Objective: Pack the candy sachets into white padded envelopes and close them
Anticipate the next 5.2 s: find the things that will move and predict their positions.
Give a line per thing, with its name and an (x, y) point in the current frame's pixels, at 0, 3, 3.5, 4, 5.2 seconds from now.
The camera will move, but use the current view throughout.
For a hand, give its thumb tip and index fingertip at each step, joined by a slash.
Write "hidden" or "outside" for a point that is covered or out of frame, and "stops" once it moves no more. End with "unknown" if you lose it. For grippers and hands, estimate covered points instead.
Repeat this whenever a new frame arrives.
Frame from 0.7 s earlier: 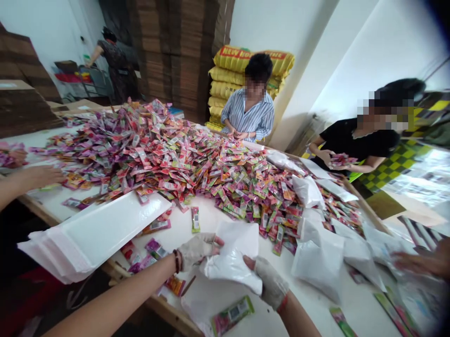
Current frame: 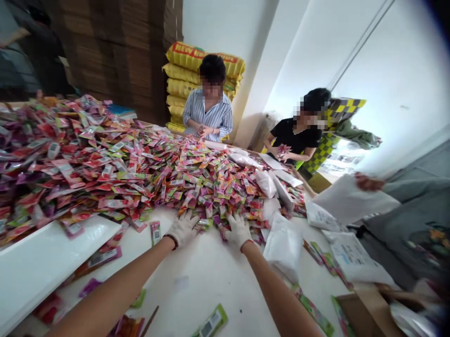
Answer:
bunch of colorful candy sachets: hidden hidden hidden (257, 261) (248, 228)
left hand: (199, 227)/(200, 218) (229, 230)/(232, 225) (233, 228)/(236, 223) (244, 253)/(242, 250) (237, 238)/(236, 237)
right hand: (221, 230)/(226, 216) (271, 290)/(265, 271) (277, 274)/(273, 263) (260, 265)/(263, 259) (247, 230)/(250, 226)

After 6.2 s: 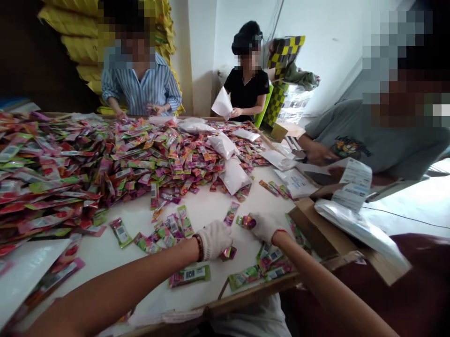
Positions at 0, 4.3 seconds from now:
left hand: (226, 248)/(225, 246) outside

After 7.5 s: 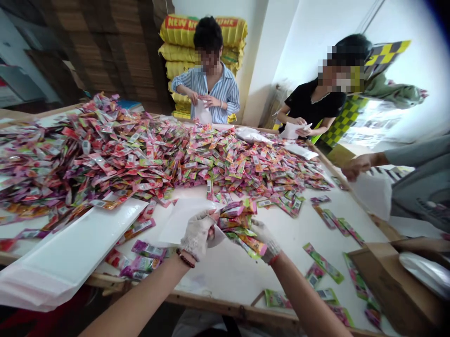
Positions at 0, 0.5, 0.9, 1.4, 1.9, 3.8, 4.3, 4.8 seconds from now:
white padded envelope: (184, 223) (217, 207) (234, 202) (226, 180) (201, 176) (225, 248) (223, 258) (217, 245)
bunch of colorful candy sachets: hidden (246, 189) (238, 206) hidden hidden hidden hidden hidden
left hand: (222, 213)/(220, 216) (224, 182)/(218, 190) (221, 182)/(217, 186) (213, 158)/(211, 161) (189, 154)/(190, 155) (227, 222)/(226, 214) (225, 224)/(225, 215) (235, 240)/(240, 230)

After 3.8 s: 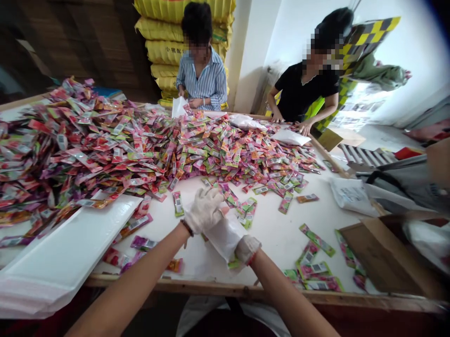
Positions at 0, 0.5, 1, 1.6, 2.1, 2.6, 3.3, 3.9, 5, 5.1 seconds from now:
white padded envelope: (226, 236) (224, 246) (217, 234) (221, 226) (229, 220) (229, 218) (245, 229) (314, 178) hidden hidden
left hand: (227, 211)/(225, 203) (224, 213)/(224, 204) (235, 227)/(239, 217) (238, 236)/(242, 224) (225, 262)/(231, 235) (205, 235)/(206, 237) (219, 219)/(220, 219) (198, 208)/(194, 196) (190, 203)/(191, 202) (190, 202)/(192, 204)

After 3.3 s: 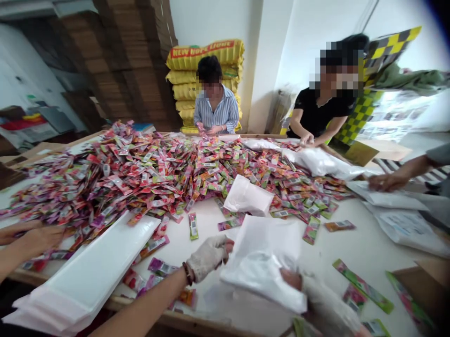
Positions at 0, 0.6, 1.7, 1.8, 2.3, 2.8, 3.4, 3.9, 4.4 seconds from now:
white padded envelope: (265, 259) (344, 203) hidden hidden hidden hidden hidden hidden hidden
bunch of colorful candy sachets: hidden hidden hidden hidden hidden (275, 262) (253, 242) (243, 284) (265, 254)
left hand: (235, 247)/(236, 246) (214, 231)/(210, 218) (206, 225)/(207, 225) (206, 225)/(208, 226) (195, 259)/(200, 261) (234, 264)/(235, 263) (224, 247)/(219, 248) (230, 273)/(230, 276) (230, 274)/(233, 274)
right hand: (283, 268)/(277, 272) (251, 251)/(252, 235) (272, 248)/(266, 242) (260, 243)/(257, 236) (260, 247)/(258, 240) (280, 266)/(276, 262) (252, 244)/(251, 244) (250, 294)/(246, 286) (262, 258)/(263, 251)

